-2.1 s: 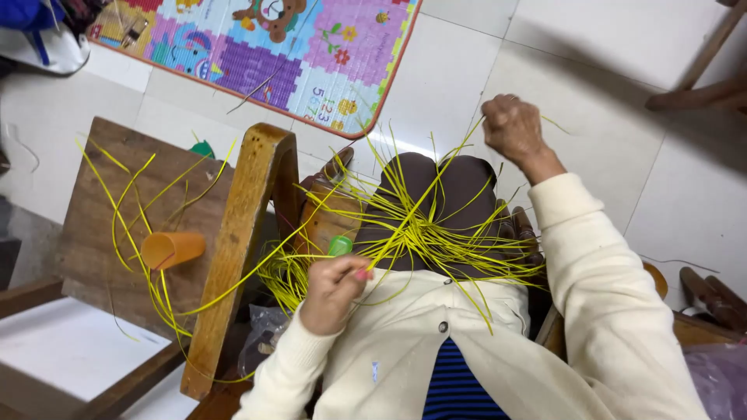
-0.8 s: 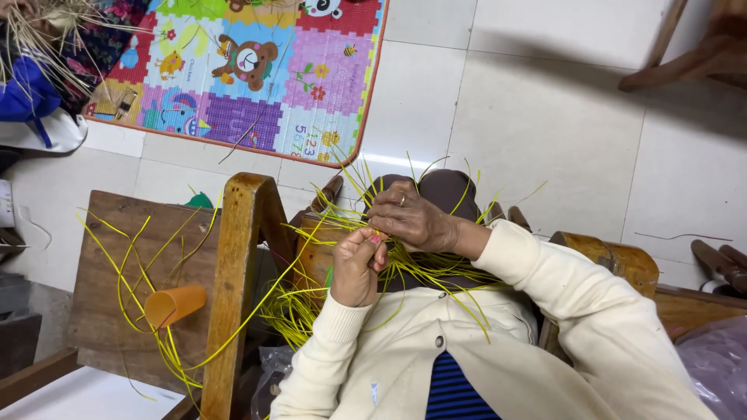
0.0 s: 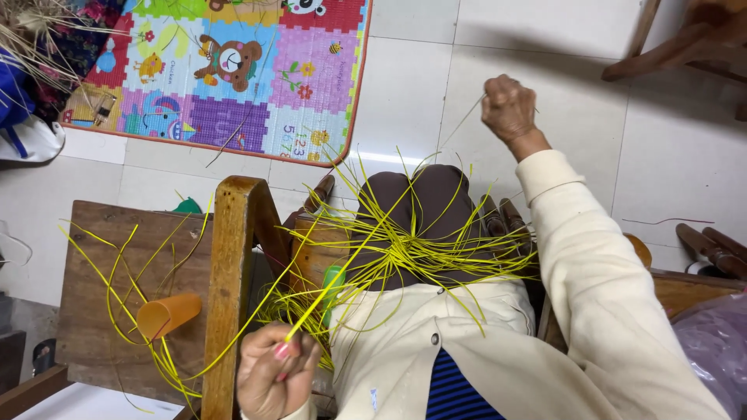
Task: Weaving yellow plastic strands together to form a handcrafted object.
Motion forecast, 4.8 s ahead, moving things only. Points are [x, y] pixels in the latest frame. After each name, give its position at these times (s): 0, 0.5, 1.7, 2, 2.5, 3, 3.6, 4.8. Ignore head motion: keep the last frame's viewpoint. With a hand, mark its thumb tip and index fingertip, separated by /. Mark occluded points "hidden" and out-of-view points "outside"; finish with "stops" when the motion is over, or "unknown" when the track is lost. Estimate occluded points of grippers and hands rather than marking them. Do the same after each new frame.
long yellow plastic strand: [379, 228] [389, 97] [302, 186] [339, 129] [373, 173] [379, 202] [389, 237] hidden
left hand: [285, 351]/[298, 343] [339, 242]/[341, 235] [308, 198]/[324, 200] [339, 201]/[349, 202] [376, 211]/[379, 194] [351, 214]/[362, 204] [391, 245]/[388, 243] [389, 244]/[392, 241]
right hand: [491, 97]/[490, 94] [413, 136]/[408, 133] [413, 165]/[401, 164] [420, 144]/[416, 123] [386, 196]/[388, 205] [395, 202]/[399, 210] [402, 237]/[408, 237] [395, 237]/[392, 235]

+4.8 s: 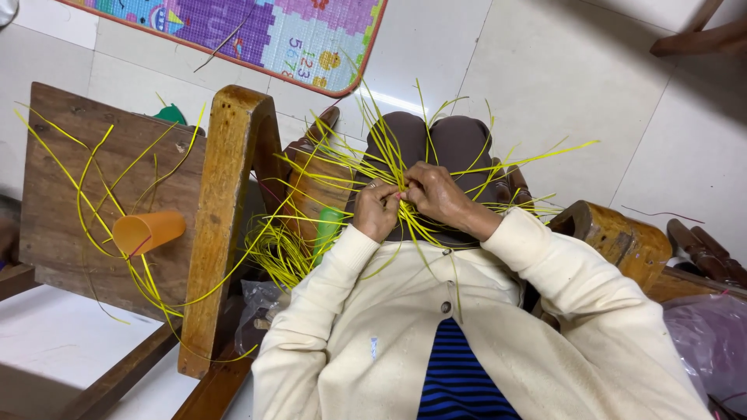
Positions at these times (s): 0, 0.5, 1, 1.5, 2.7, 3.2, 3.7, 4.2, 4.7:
left hand: [397, 194]/[401, 192] [398, 193]/[403, 194] [409, 194]/[406, 194] [404, 192]/[406, 189] [393, 206]/[394, 205] [401, 201]/[403, 200] [407, 203]/[407, 201] [405, 207]/[403, 207] [392, 205]/[395, 201]
right hand: [407, 189]/[404, 185] [410, 200]/[410, 205] [411, 189]/[415, 191] [417, 194]/[425, 197] [410, 192]/[402, 189] [412, 188]/[408, 188] [407, 187]/[405, 186] [394, 179]/[395, 179] [414, 192]/[420, 190]

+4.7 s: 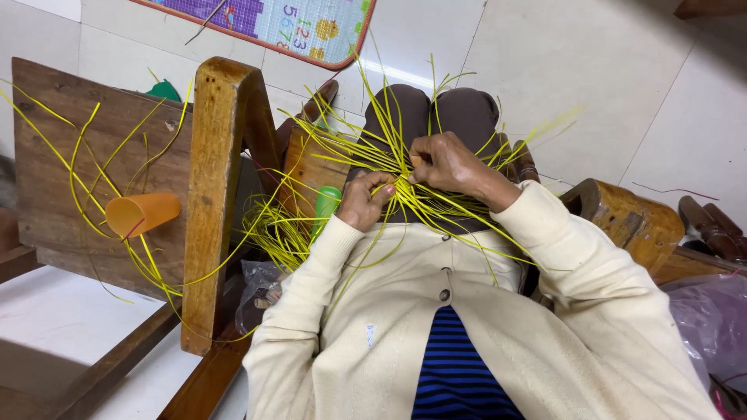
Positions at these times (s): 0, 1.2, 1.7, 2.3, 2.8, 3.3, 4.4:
yellow plastic strand weaving: [403, 184] [391, 186] [391, 188] [388, 182] [386, 185] [380, 188] [393, 186]
left hand: [390, 186]/[394, 182] [389, 191]/[393, 191] [385, 191]/[390, 194] [374, 188]/[381, 193] [378, 185]/[385, 186] [378, 190]/[379, 192] [382, 184]/[384, 178]
right hand: [413, 173]/[419, 170] [394, 184]/[389, 184] [398, 180]/[404, 189] [407, 168]/[418, 163] [386, 191]/[380, 177] [385, 191]/[381, 184] [397, 205]/[411, 202]

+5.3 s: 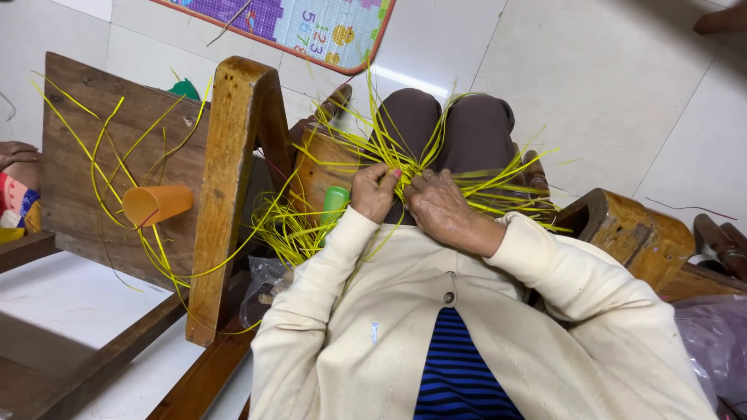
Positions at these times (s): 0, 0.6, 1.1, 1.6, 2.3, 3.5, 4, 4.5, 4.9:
yellow plastic strand weaving: [407, 176] [403, 160] [403, 158] [398, 160] [403, 157] [394, 166] [396, 162] [395, 165] [390, 165]
left hand: [393, 173]/[399, 176] [398, 161]/[399, 158] [397, 162]/[395, 162] [405, 161]/[406, 155] [397, 164]/[390, 160] [381, 163]/[374, 155] [387, 167]/[389, 167] [387, 167]/[388, 167] [356, 157]/[360, 158]
right hand: [406, 204]/[412, 201] [410, 172]/[410, 163] [410, 157]/[401, 146] [403, 162]/[396, 151] [386, 172]/[379, 171] [401, 157]/[403, 154] [386, 165]/[380, 156] [395, 196]/[393, 194] [397, 195]/[389, 191]

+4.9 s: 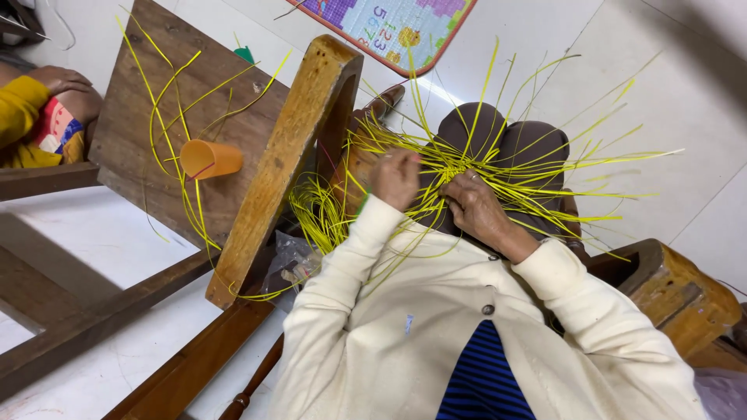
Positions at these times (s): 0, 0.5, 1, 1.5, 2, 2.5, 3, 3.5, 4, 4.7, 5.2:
yellow plastic strand: hidden hidden hidden [230, 169] [221, 206] [234, 195] stops
left hand: [415, 156]/[418, 158] [359, 187]/[355, 182] [356, 176]/[359, 167] [230, 175]/[217, 154] [224, 165]/[217, 164] [317, 144]/[312, 141] [446, 172]/[445, 163] [443, 170]/[447, 172] [445, 172]/[450, 171] [452, 174]/[456, 175] [448, 174]/[448, 167]
right hand: [448, 202]/[442, 197] [446, 200]/[442, 197] [447, 200]/[443, 197] [446, 201]/[441, 197] [445, 202]/[441, 197] [445, 204]/[439, 198] [451, 208]/[441, 198] [462, 193]/[466, 191] [463, 186]/[455, 187] [462, 175]/[456, 181] [460, 174]/[454, 169]

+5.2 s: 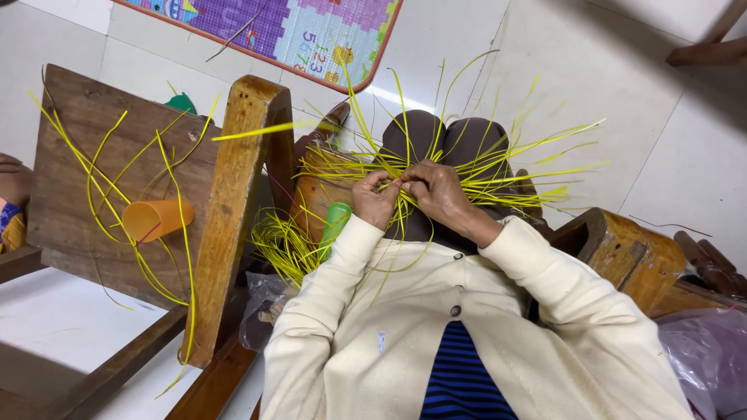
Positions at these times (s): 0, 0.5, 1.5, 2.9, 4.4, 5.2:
yellow plastic strand weaving: [403, 180] [404, 179] [410, 186] [411, 187] [419, 185] [403, 180]
left hand: [399, 182]/[397, 176] [394, 178]/[397, 177] [399, 186]/[402, 189] [402, 184]/[407, 183] [403, 184]/[407, 192] [388, 183]/[390, 187]
right hand: [407, 183]/[400, 179] [405, 195]/[405, 199] [418, 194]/[420, 199] [421, 204]/[413, 200] [422, 197]/[424, 203] [483, 135]/[481, 130]

